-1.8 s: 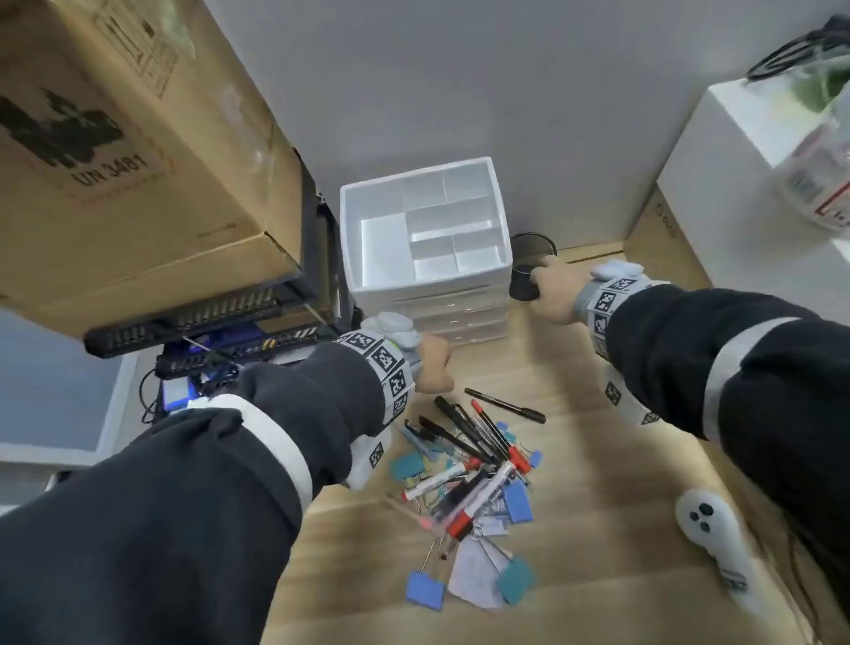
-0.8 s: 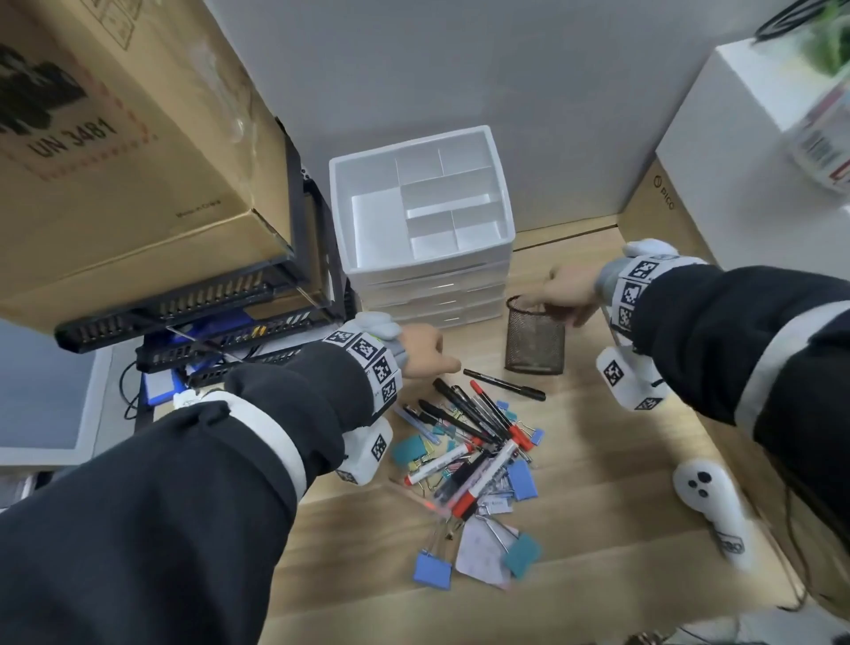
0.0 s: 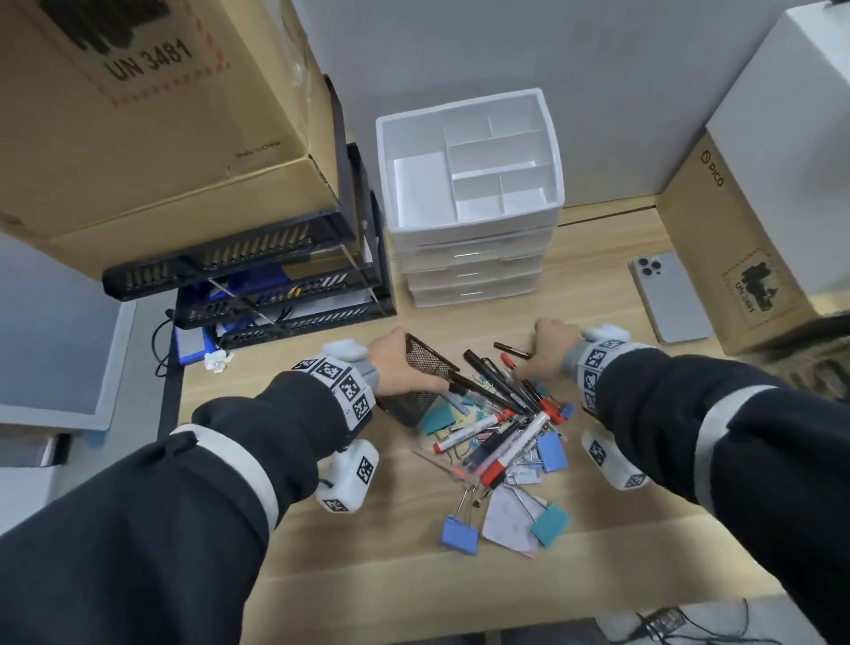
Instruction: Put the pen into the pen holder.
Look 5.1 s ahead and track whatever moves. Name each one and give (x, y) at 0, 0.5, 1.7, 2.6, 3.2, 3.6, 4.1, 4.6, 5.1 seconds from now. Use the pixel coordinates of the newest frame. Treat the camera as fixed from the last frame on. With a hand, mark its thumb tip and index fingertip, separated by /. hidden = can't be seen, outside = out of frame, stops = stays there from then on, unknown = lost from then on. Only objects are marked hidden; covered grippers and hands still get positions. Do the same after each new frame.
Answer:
black mesh pen holder: (418, 382) (420, 402) (429, 399) (438, 387) (411, 389) (410, 393) (409, 393) (414, 394) (421, 392)
bunch of black and red pens: (502, 383) (492, 386) (498, 384) (491, 386) (465, 370) (466, 371) (484, 356) (498, 351) (476, 312)
left hand: (457, 386)/(418, 352) (453, 409)/(418, 375) (461, 413)/(427, 372) (464, 410)/(446, 356) (434, 414)/(416, 360) (431, 417)/(414, 363) (430, 419)/(411, 365) (435, 421)/(414, 365) (440, 425)/(422, 364)
right hand: (515, 380)/(538, 345) (521, 383)/(527, 373) (512, 372)/(522, 378) (458, 350)/(477, 357) (476, 400)/(493, 377) (493, 402)/(499, 379) (496, 384)/(500, 378) (488, 364)/(495, 373) (452, 320)/(461, 324)

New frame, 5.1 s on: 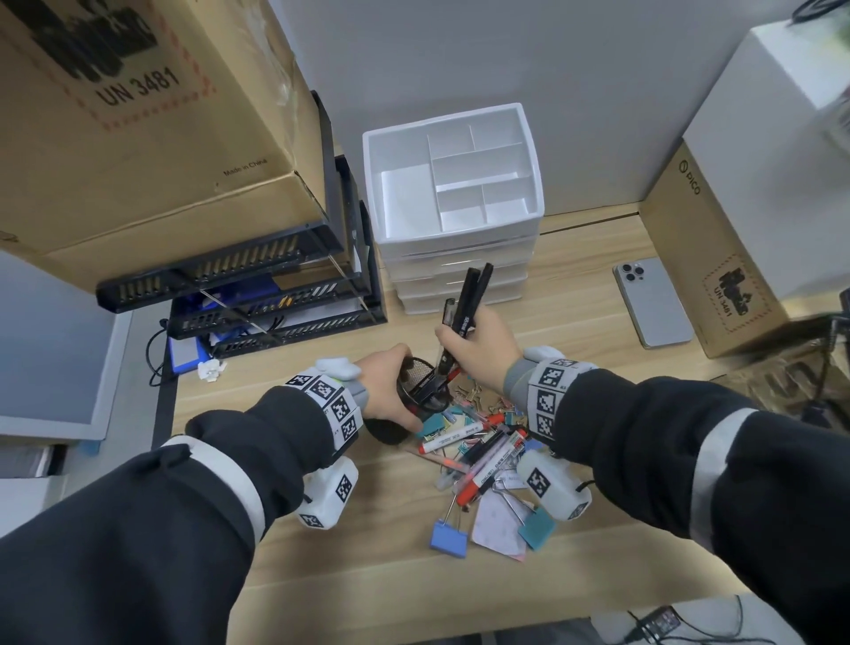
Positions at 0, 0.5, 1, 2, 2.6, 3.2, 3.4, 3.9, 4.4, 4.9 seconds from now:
black mesh pen holder: (409, 398) (419, 391) (407, 398) (395, 404) (393, 405) (402, 408) (401, 404) (384, 415) (374, 419) (369, 413)
bunch of black and red pens: (461, 319) (433, 363) (427, 370) (412, 377) (411, 378) (407, 379) (406, 379) (400, 382) (388, 383) (384, 376)
white marker with red cap: (490, 467) (490, 467) (490, 467) (471, 473) (465, 385) (430, 380) (418, 397) (401, 402) (388, 405) (385, 395)
white marker with red cap: (457, 434) (457, 434) (457, 434) (457, 434) (457, 434) (457, 434) (457, 434) (447, 442) (459, 460) (444, 377)
left hand: (427, 430)/(411, 370) (433, 424)/(418, 366) (421, 430)/(407, 369) (408, 436)/(396, 378) (404, 437)/(393, 381) (422, 439)/(412, 378) (414, 438)/(405, 379) (396, 448)/(385, 387) (384, 452)/(374, 393) (383, 444)/(369, 387)
right hand: (438, 326)/(447, 331) (435, 348)/(433, 328) (499, 450)/(490, 435) (500, 449)/(500, 449) (468, 403)/(472, 403) (406, 392)/(414, 378) (419, 365)/(422, 348) (490, 437)/(461, 424) (472, 458)/(471, 448) (460, 383)/(461, 378)

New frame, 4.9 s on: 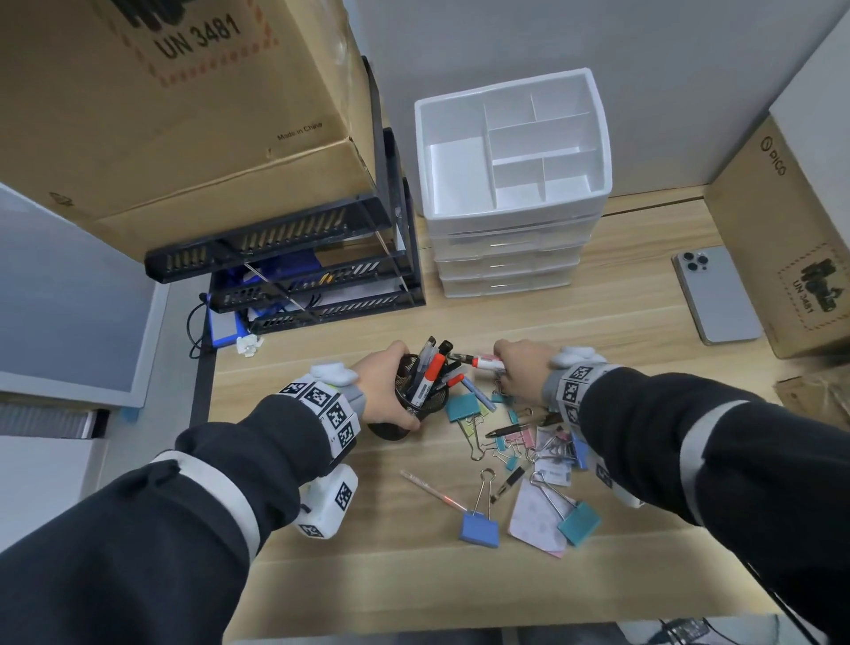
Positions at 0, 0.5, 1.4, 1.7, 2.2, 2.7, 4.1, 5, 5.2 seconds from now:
black mesh pen holder: (409, 396) (411, 402) (424, 392) (425, 392) (414, 406) (417, 420) (403, 408) (358, 414) (364, 403)
bunch of black and red pens: (425, 359) (424, 366) hidden hidden (435, 361) (441, 374) (424, 362) (369, 361) (377, 352)
white marker with red cap: (429, 378) (429, 383) (439, 381) (442, 380) (434, 393) (438, 407) (422, 392) (369, 387) (377, 378)
white marker with red cap: (486, 363) (487, 354) (453, 357) (455, 372) (446, 394) (450, 409) (432, 395) (375, 392) (384, 382)
thin pink pen: (436, 492) (436, 492) (436, 492) (436, 492) (436, 492) (436, 492) (436, 492) (401, 470) (420, 425)
thin black pen: (522, 426) (522, 426) (522, 426) (522, 426) (522, 426) (506, 435) (464, 447) (400, 465) (423, 423)
left hand: (423, 428)/(409, 369) (423, 432)/(410, 374) (443, 421)/(427, 362) (440, 423)/(422, 365) (428, 438)/(411, 378) (431, 454)/(417, 389) (418, 440)/(401, 378) (374, 437)/(350, 384) (382, 426)/(358, 372)
right hand: (502, 371)/(503, 365) (494, 365)/(503, 361) (430, 345)/(436, 347) (444, 324)/(446, 321) (528, 408)/(516, 414) (535, 422)/(522, 419) (496, 454)/(500, 449) (424, 468)/(437, 460) (446, 425)/(452, 415)

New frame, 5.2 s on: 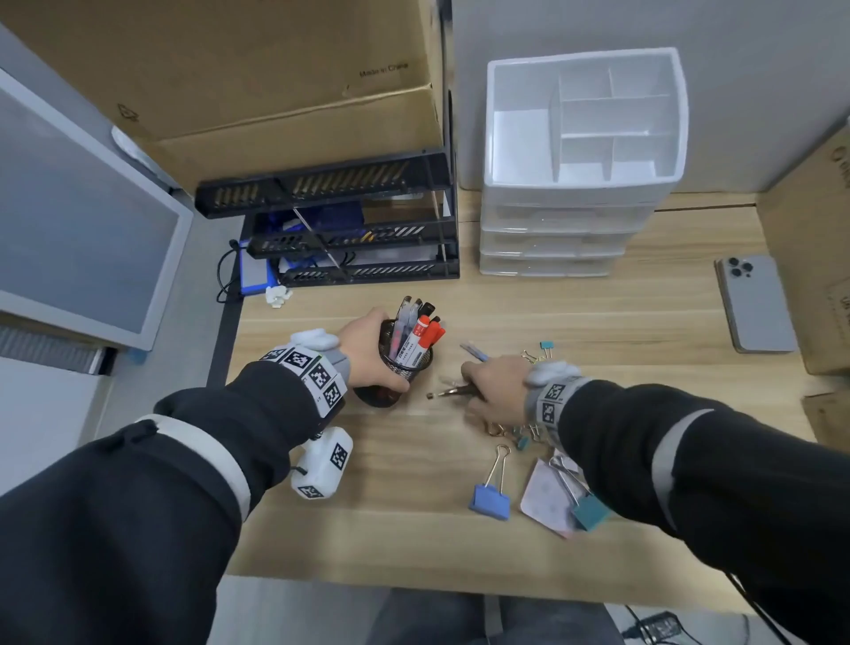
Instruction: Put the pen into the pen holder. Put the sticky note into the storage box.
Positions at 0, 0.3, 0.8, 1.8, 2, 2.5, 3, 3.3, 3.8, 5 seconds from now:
black mesh pen holder: (396, 363) (410, 363) (412, 372) (455, 353) (456, 362) (458, 359) (505, 342) (540, 332) (674, 280) (649, 230)
bunch of black and red pens: (414, 315) (433, 314) (433, 324) hidden hidden hidden (550, 298) (591, 279) (726, 222) (688, 189)
white marker with red cap: (413, 340) (429, 342) (430, 350) hidden hidden hidden (543, 320) (575, 307) (704, 248) (659, 201)
white marker with red cap: (424, 343) (438, 345) (440, 355) hidden hidden hidden (549, 326) (578, 311) (705, 257) hidden
thin pink pen: (449, 392) (484, 351) (480, 353) hidden hidden hidden hidden hidden hidden hidden
thin black pen: (460, 387) (493, 352) (489, 355) hidden hidden hidden hidden hidden hidden hidden
thin blue pen: (477, 354) (491, 358) (490, 359) (480, 319) (482, 322) (487, 330) (530, 308) (571, 294) hidden hidden
left hand: (412, 388)/(392, 333) (426, 390)/(404, 332) (428, 398)/(407, 339) (468, 388)/(450, 334) (471, 396)/(461, 338) (474, 389)/(462, 326) (522, 375)/(508, 318) (562, 368)/(558, 301) (521, 324)/(514, 298) (495, 372)/(494, 356)
right hand: (473, 396)/(480, 388) (496, 358)/(510, 362) (501, 374)/(509, 375) (503, 328)/(498, 312) (489, 350)/(478, 320) (477, 342)/(466, 315) (521, 380)/(516, 336) (542, 352)/(542, 321) (660, 286)/(706, 259) (600, 382)/(600, 361)

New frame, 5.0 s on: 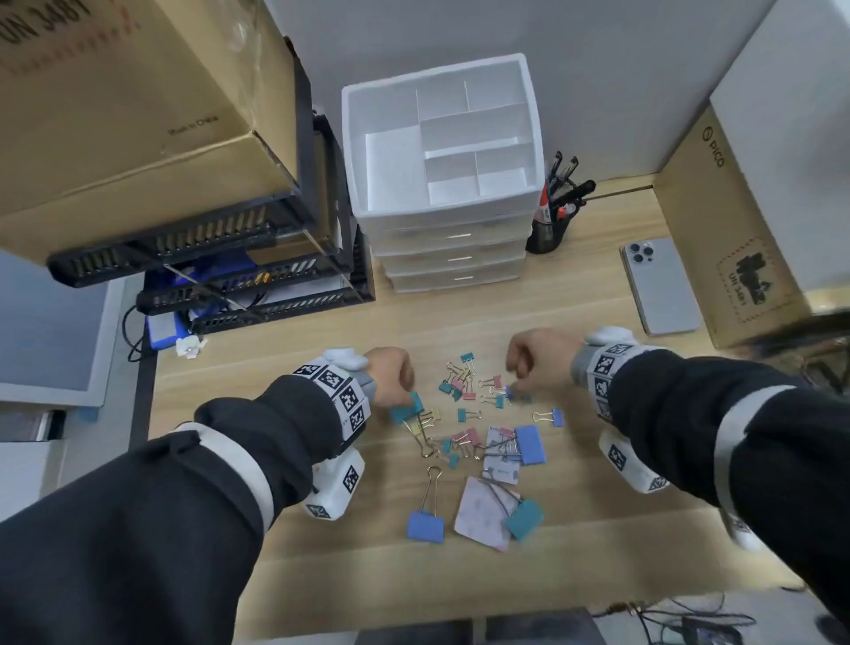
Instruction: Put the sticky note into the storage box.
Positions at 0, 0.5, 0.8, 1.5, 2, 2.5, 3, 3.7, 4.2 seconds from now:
pale pink sticky note pad: (483, 513) (483, 513) (483, 513) (483, 513) (488, 518) (489, 511) (440, 446) (407, 309) (397, 161)
small white printed note pack: (502, 455) (502, 455) (502, 455) (495, 441) (502, 436) (511, 425) (479, 394) (429, 312) (402, 156)
large blue binder clip: (530, 444) (519, 438) (524, 427) (538, 401) stops
left hand: (410, 399)/(407, 383) (430, 455)/(421, 428) (440, 464)/(436, 442) (451, 481)/(450, 457) (464, 523)/(480, 475) (465, 499)/(471, 488) (425, 420)/(437, 422) (389, 282)/(408, 275) (375, 206)/(361, 179)
right hand: (514, 393)/(514, 372) (514, 447)/(506, 422) (515, 440)/(511, 414) (512, 472)/(511, 454) (516, 454)/(520, 424) (503, 428)/(519, 426) (490, 374)/(488, 371) (430, 284)/(432, 285) (396, 122)/(395, 134)

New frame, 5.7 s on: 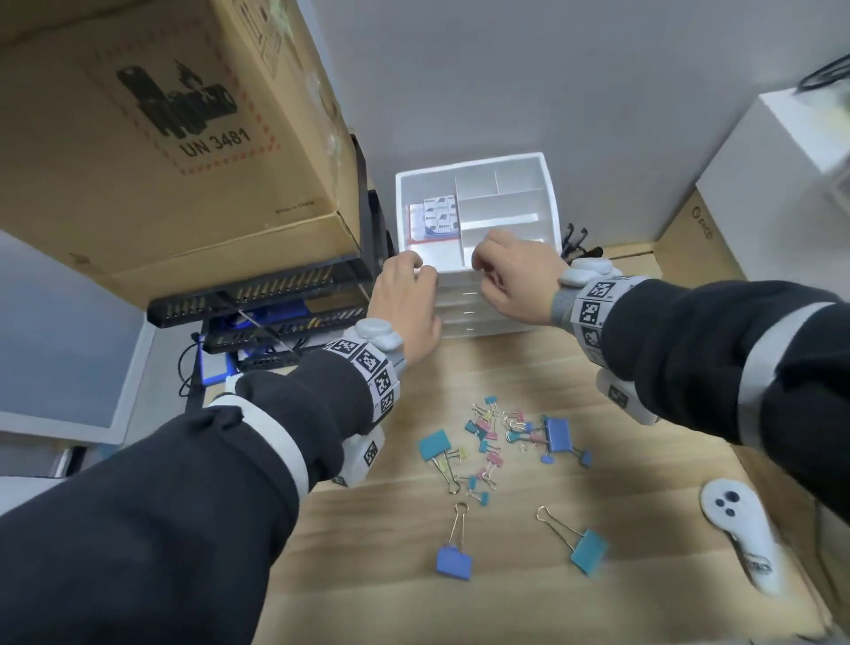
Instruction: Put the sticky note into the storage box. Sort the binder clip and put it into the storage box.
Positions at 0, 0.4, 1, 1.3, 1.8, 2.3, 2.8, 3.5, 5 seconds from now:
large blue binder clip: (454, 563) (454, 563) (445, 568) (437, 559) (439, 472) (425, 453) (371, 481) (381, 483) (429, 495)
large blue binder clip: (558, 435) (556, 437) (553, 439) (553, 440) (501, 438) (437, 454) (363, 480) (374, 481) (426, 496)
large teal binder clip: (434, 446) (434, 446) (434, 446) (434, 446) (434, 446) (433, 446) (433, 447) (432, 446) (458, 450)
large teal binder clip: (588, 551) (588, 551) (588, 551) (588, 551) (588, 551) (588, 551) (588, 551) (588, 551) (501, 506)
right hand: (486, 276)/(481, 266) (535, 456)/(548, 453) (558, 464)/(555, 431) (558, 460)/(553, 436) (491, 456)/(498, 429) (427, 441)/(445, 451) (444, 473)/(461, 470) (461, 467)/(474, 460) (526, 479)/(545, 500)

